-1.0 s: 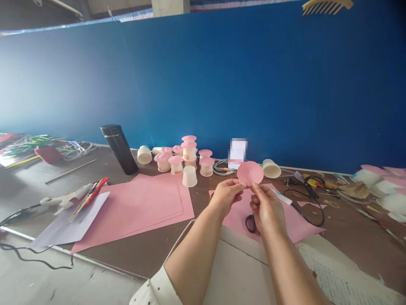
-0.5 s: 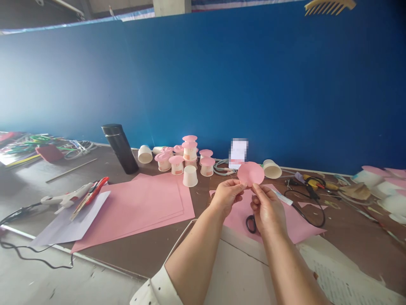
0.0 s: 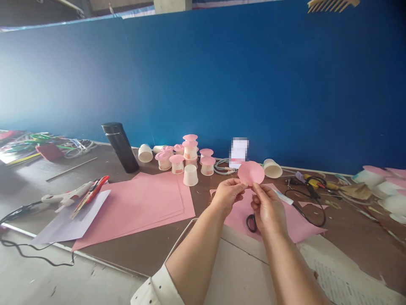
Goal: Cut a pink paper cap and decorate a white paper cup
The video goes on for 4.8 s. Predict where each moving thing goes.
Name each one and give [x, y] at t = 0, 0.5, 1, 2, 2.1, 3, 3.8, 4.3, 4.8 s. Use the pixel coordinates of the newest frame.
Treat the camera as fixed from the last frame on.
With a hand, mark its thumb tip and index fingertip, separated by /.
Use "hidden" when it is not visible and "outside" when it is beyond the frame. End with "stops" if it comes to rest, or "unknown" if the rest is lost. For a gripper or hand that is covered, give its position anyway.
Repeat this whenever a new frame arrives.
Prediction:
pink paper circle: [251, 173] [250, 174] [250, 174] [258, 182] [260, 183] [256, 183] [248, 177] [249, 177] [255, 181]
left hand: [250, 183]/[246, 186] [253, 184]/[246, 187] [249, 182]/[245, 188] [259, 194]/[253, 192] [260, 196]/[254, 192] [256, 188]/[251, 193] [250, 184]/[248, 189] [250, 184]/[247, 190] [255, 188]/[250, 193]

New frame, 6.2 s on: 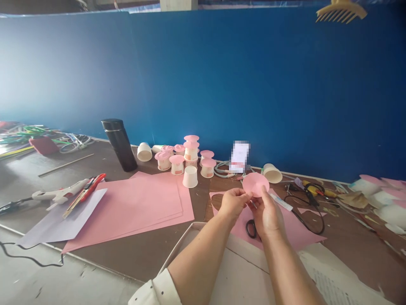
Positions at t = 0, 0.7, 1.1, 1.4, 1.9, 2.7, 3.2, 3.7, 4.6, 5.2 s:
pink paper circle: [256, 184] [248, 182] [248, 182] [251, 181] [242, 182] [248, 190] [251, 191] [252, 189] stops
left hand: [255, 191]/[251, 197] [250, 188]/[246, 193] [248, 188]/[245, 191] [252, 190]/[247, 189] [245, 185]/[241, 187] [238, 191]/[245, 187] [241, 194]/[245, 176] [232, 186]/[230, 181] [240, 185]/[235, 182] [237, 181]/[239, 186]
right hand: [264, 187]/[255, 187] [253, 189]/[250, 190] [251, 189]/[248, 189] [252, 190]/[249, 191] [245, 191]/[243, 192] [262, 189]/[254, 187] [256, 193]/[257, 186] [258, 193]/[262, 184] stops

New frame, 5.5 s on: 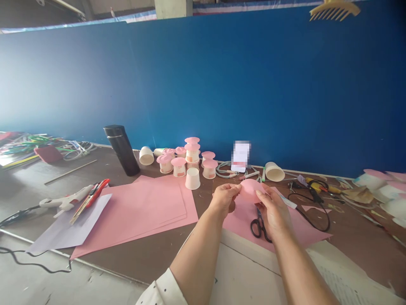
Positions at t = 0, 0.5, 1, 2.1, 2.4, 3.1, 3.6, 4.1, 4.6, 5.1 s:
pink paper circle: [252, 189] [253, 189] [253, 189] [248, 191] [235, 187] [227, 184] stops
left hand: [243, 185]/[240, 191] [240, 179]/[243, 188] [243, 184]/[242, 190] [249, 192]/[244, 194] [236, 185]/[231, 187] [230, 184]/[226, 184] [231, 186]/[228, 185] stops
right hand: [258, 190]/[261, 183] [259, 190]/[262, 184] [260, 191]/[262, 184] [256, 191]/[258, 185] [258, 192]/[260, 188] [254, 176]/[256, 174] [243, 170]/[245, 159] [241, 171]/[242, 161] [247, 164]/[247, 156] [262, 174]/[263, 170]

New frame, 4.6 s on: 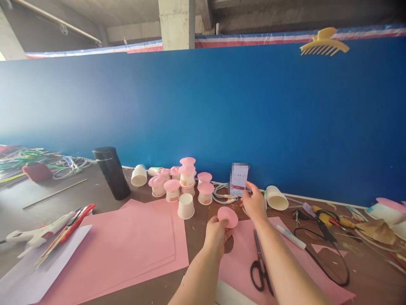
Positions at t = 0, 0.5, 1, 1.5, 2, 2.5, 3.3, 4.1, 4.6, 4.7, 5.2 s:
pink paper circle: [228, 217] [225, 219] [227, 214] [242, 221] [229, 240] [226, 244] stops
white paper cup: [186, 206] [186, 206] [186, 206] [186, 206] [186, 201] [183, 200] [229, 219] [221, 211] [245, 237] [241, 229] [212, 203]
left hand: [229, 219]/[226, 217] [230, 220]/[227, 217] [227, 221]/[223, 212] [239, 225]/[235, 217] [198, 203]/[171, 196] [192, 202]/[180, 196] [220, 214]/[230, 205] [216, 206]/[218, 204] [242, 233]/[246, 230] [233, 220]/[239, 220] [203, 198]/[209, 196]
right hand: [246, 190]/[246, 181] [262, 207]/[264, 201] [247, 224]/[248, 219] [245, 226]/[243, 220] [236, 238]/[235, 226] [247, 235]/[243, 227] [287, 236]/[285, 226] [283, 231]/[283, 222] [280, 229]/[279, 221] [278, 228]/[276, 220] [245, 248]/[239, 243]

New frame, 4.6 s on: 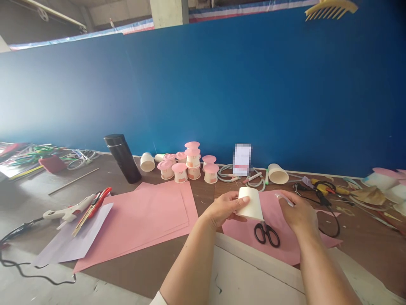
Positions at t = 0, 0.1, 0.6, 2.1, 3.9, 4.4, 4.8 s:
white paper cup: [250, 203] [246, 197] [219, 179] [228, 184] [225, 178] [230, 178] [253, 202]
white marker with pink end: [254, 176] [254, 176] [254, 176] [254, 176] [250, 177] [267, 174] [287, 170]
left hand: [247, 197]/[251, 198] [239, 188]/[244, 190] [210, 173]/[216, 173] [220, 177]/[223, 181] [220, 184]/[220, 186] [227, 183]/[228, 187] [249, 206]/[245, 202]
right hand: [281, 197]/[280, 192] [279, 196]/[277, 191] [249, 212]/[244, 210] [279, 199]/[277, 194] [250, 171]/[253, 174] unknown

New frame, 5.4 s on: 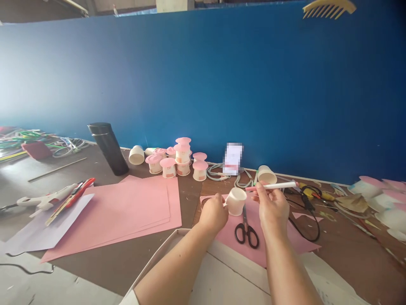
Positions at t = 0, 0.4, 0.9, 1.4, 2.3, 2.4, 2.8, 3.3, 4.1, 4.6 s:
white paper cup: [236, 202] [236, 202] [236, 202] [236, 202] [249, 188] [246, 190] [228, 184] [222, 181] [227, 184] [227, 184]
white marker with pink end: [274, 186] [259, 185] [254, 185] [260, 193] [277, 197] [275, 197] [269, 195] [260, 201] [253, 198] [251, 197]
pink marker cap: [250, 189] [238, 191] [235, 194] [219, 195] [194, 196] stops
left hand: [227, 207]/[225, 204] [234, 192]/[233, 190] [235, 196]/[236, 198] [195, 189]/[194, 194] [220, 178]/[231, 188] [221, 178]/[233, 190] [222, 186]/[221, 186] [222, 186]/[221, 187] [227, 192]/[227, 192] [228, 192]/[230, 191]
right hand: [259, 182]/[259, 181] [246, 184]/[245, 183] [244, 185]/[243, 193] [246, 188]/[252, 183] [265, 183]/[258, 175] [261, 184]/[253, 177] [258, 184]/[259, 179] [243, 191]/[243, 182] [237, 191]/[237, 189] [236, 191]/[237, 190]

